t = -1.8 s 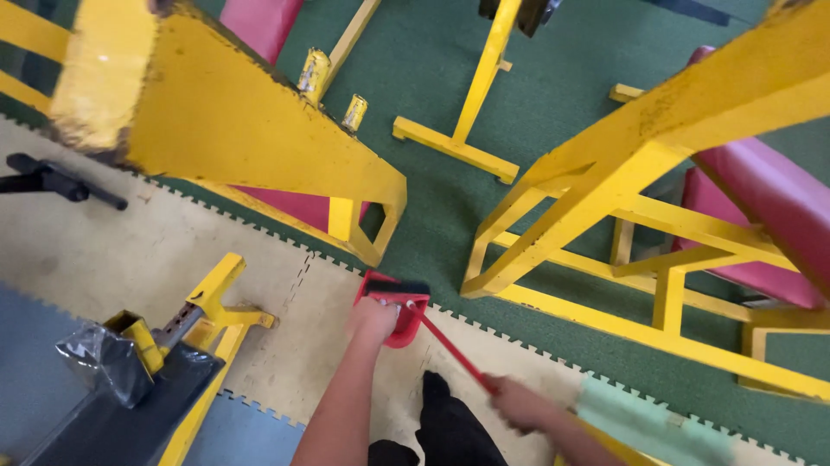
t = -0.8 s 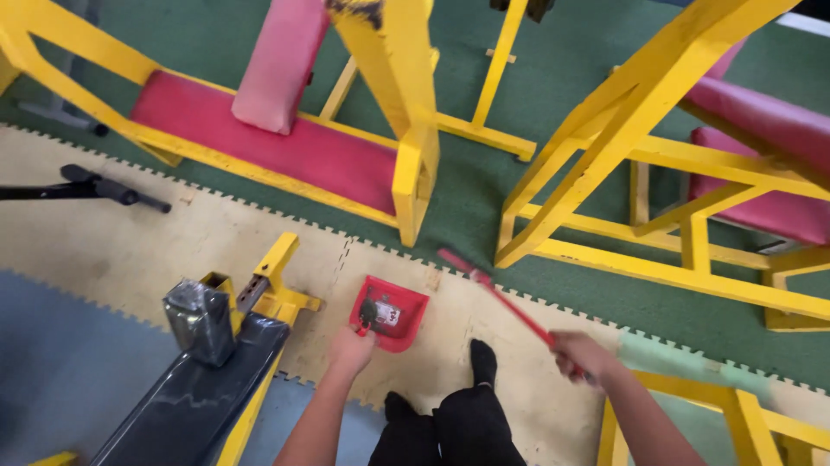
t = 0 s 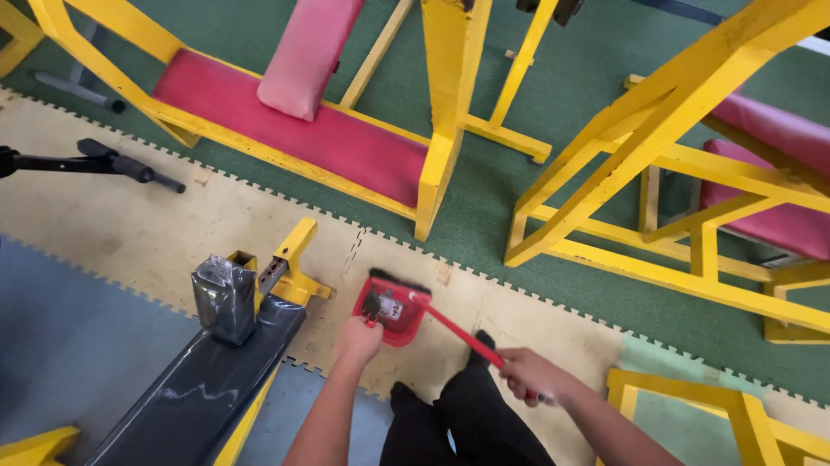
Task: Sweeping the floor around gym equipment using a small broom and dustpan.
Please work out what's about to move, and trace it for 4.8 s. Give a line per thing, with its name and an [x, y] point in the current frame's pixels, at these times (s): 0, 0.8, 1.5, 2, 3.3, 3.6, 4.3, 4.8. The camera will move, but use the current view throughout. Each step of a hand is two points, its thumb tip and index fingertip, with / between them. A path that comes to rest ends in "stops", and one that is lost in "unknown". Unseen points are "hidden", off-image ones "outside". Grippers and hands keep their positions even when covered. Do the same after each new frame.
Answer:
red long-handled dustpan: [390, 311] [351, 321] [303, 320] [292, 307] [377, 253] [404, 212] [462, 175] [454, 183]
small red broom with black bristles: [454, 328] [414, 315] [342, 279] [350, 262] [432, 254] [449, 208] [501, 150] [488, 201]
left hand: [378, 325]/[373, 326] [340, 348]/[335, 349] [306, 342]/[303, 349] [288, 318]/[285, 330] [352, 272]/[347, 271] [391, 234]/[384, 238] [462, 190]/[452, 195] [458, 190]/[451, 197]
right hand: [502, 373]/[487, 354] [462, 348]/[450, 341] [390, 313]/[384, 299] [411, 283]/[398, 273] [447, 308]/[447, 294] [465, 256]/[460, 246] [506, 182]/[503, 185] [520, 234]/[513, 238]

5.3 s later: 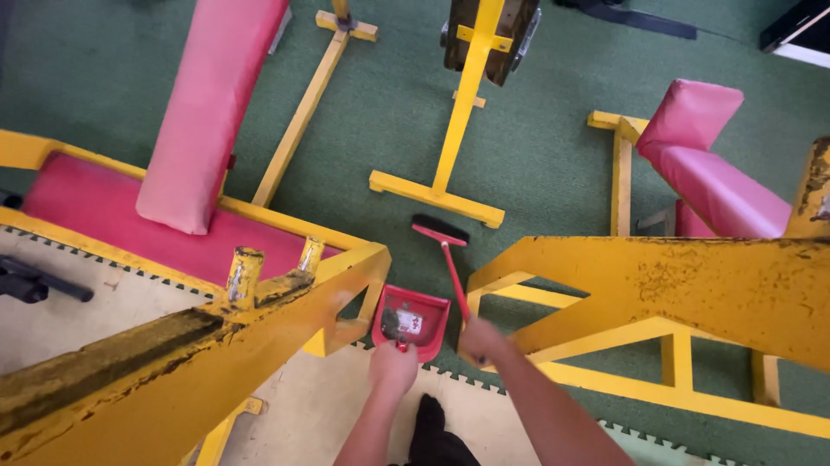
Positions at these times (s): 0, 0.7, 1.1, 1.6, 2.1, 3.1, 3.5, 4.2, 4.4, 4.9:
red long-handled dustpan: [410, 322] [406, 335] [409, 341] [431, 380] outside outside outside outside outside outside
small red broom with black bristles: [455, 278] [454, 300] [444, 359] [504, 427] [466, 465] outside outside outside outside outside
left hand: [411, 343]/[404, 347] [408, 350]/[402, 352] [409, 359]/[408, 368] [400, 436]/[394, 423] outside outside outside outside outside outside
right hand: [468, 333]/[469, 328] [477, 358]/[470, 343] [475, 430]/[473, 400] outside outside outside outside outside outside outside

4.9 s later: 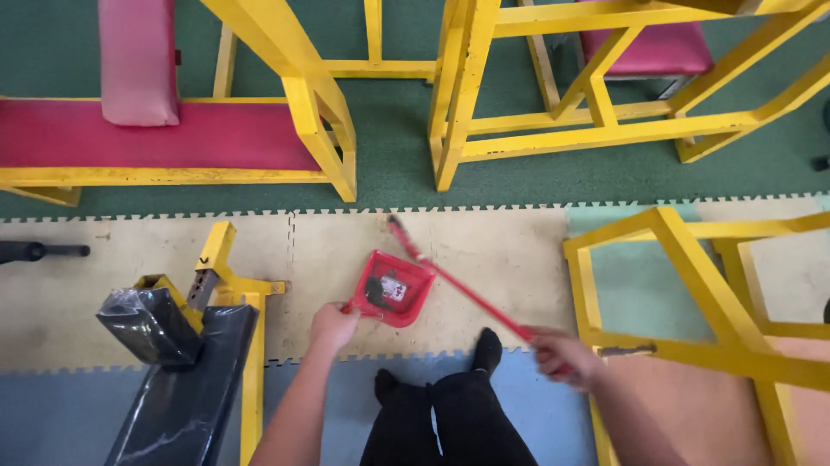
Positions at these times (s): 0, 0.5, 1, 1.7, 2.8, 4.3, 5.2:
red long-handled dustpan: [392, 290] [349, 290] [295, 300] [229, 317] [180, 255] [123, 190] [28, 199]
small red broom with black bristles: [468, 294] [424, 305] [336, 282] [304, 294] [211, 200] [118, 169] [60, 162]
left hand: [357, 309]/[350, 310] [329, 312]/[324, 311] [266, 335]/[264, 337] [223, 343]/[221, 347] [188, 273]/[189, 278] [149, 199]/[154, 202] [42, 208]/[51, 211]
right hand: [532, 344]/[518, 329] [432, 358]/[431, 351] [382, 328]/[375, 310] [351, 325]/[349, 310] [242, 224]/[240, 223] [167, 181]/[166, 176] [104, 164]/[113, 163]

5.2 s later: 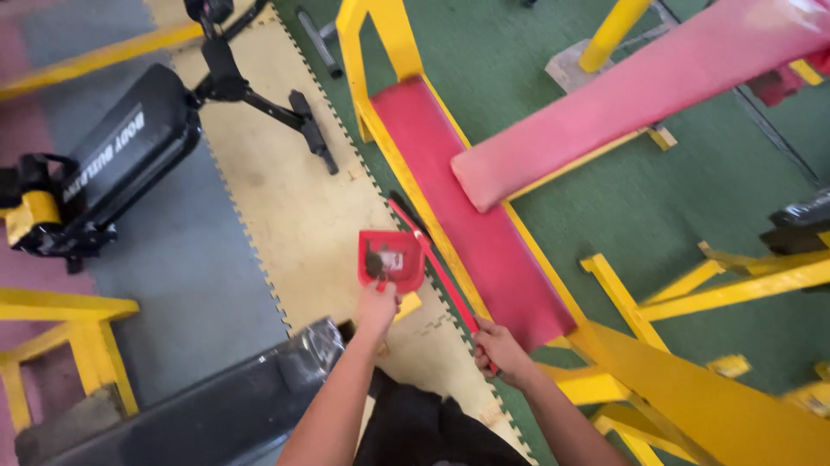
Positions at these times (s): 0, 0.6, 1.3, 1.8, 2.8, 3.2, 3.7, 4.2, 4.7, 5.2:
red long-handled dustpan: [390, 261] [301, 234] [295, 237] [300, 229] [296, 245] [291, 265] [288, 269] [263, 242] [261, 234] [249, 231]
small red broom with black bristles: [445, 280] [390, 207] [355, 258] [385, 155] [392, 182] [372, 262] [354, 240] [283, 145] [321, 217] [259, 124]
left hand: [391, 284]/[390, 281] [288, 240]/[289, 251] [293, 245]/[287, 252] [288, 248]/[273, 258] [294, 268]/[282, 272] [291, 281]/[284, 284] [279, 293]/[269, 295] [264, 269]/[257, 280] [271, 254]/[270, 268] [261, 264]/[262, 275]
right hand: [476, 339]/[474, 317] [408, 246]/[406, 237] [385, 296]/[379, 288] [420, 174]/[414, 173] [431, 184]/[424, 185] [400, 299]/[400, 301] [404, 240]/[394, 236] [324, 151]/[317, 155] [375, 211]/[360, 208] [301, 110]/[295, 118]

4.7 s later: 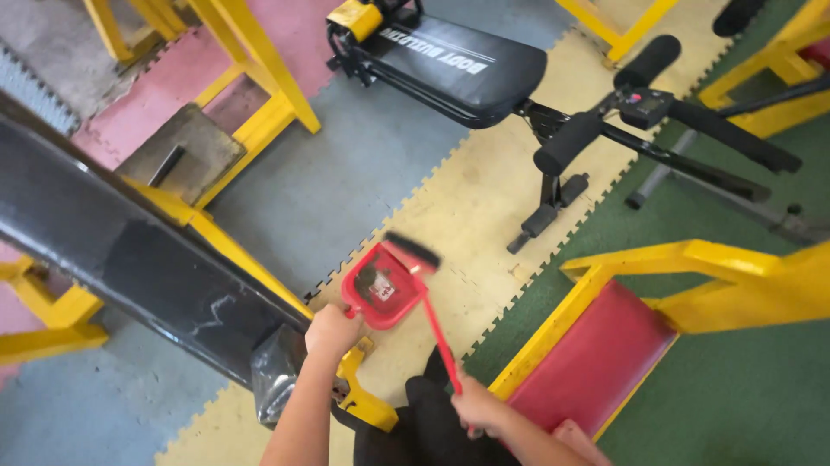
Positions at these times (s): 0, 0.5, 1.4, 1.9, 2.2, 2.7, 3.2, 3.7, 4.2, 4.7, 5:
red long-handled dustpan: [383, 286] [379, 277] [340, 295] [321, 267] [310, 218] [298, 190] [291, 195] [259, 202] [261, 217] [234, 222] [230, 211]
small red broom with black bristles: [433, 321] [513, 226] [406, 308] [380, 256] [379, 177] [380, 142] [345, 141] [317, 146] [328, 192] [279, 176] [233, 138]
left hand: [360, 314]/[349, 309] [343, 314]/[337, 309] [328, 319]/[319, 317] [296, 306]/[289, 302] [285, 269]/[277, 268] [292, 223]/[284, 227] [289, 244]/[281, 249] [267, 227]/[260, 238] [269, 228]/[268, 240] [262, 261]/[258, 265] [249, 245]/[251, 255]
right hand: [456, 394]/[459, 362] [548, 274]/[537, 262] [447, 374]/[440, 340] [411, 324]/[412, 291] [414, 223]/[407, 211] [409, 191]/[407, 190] [407, 150]/[394, 143] [367, 180]/[362, 178] [384, 195]/[367, 189] [343, 186]/[325, 180] [288, 141]/[271, 136]

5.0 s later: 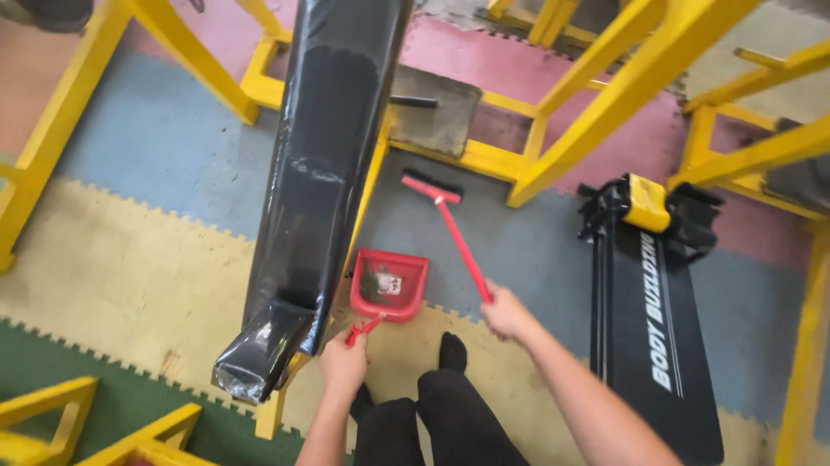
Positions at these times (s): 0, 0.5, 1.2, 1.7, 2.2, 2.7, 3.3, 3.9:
red long-handled dustpan: [389, 285] [392, 278] [400, 306] [414, 329] [522, 342] [557, 324] [568, 270] [570, 259]
small red broom with black bristles: [462, 243] [434, 244] [485, 294] [459, 387] [600, 411] [576, 368] [575, 314] [611, 310]
left hand: [363, 332]/[356, 327] [378, 320]/[374, 322] [382, 345]/[377, 336] [395, 356]/[388, 339] [481, 350]/[478, 332] [524, 328]/[515, 317] [528, 277]/[520, 266] [538, 258]/[530, 251]
right hand: [486, 306]/[483, 274] [461, 316]/[458, 283] [495, 366]/[499, 337] outside/[486, 449] [566, 441]/[565, 429] [575, 455]/[577, 421] [555, 377]/[559, 349] [606, 388]/[607, 361]

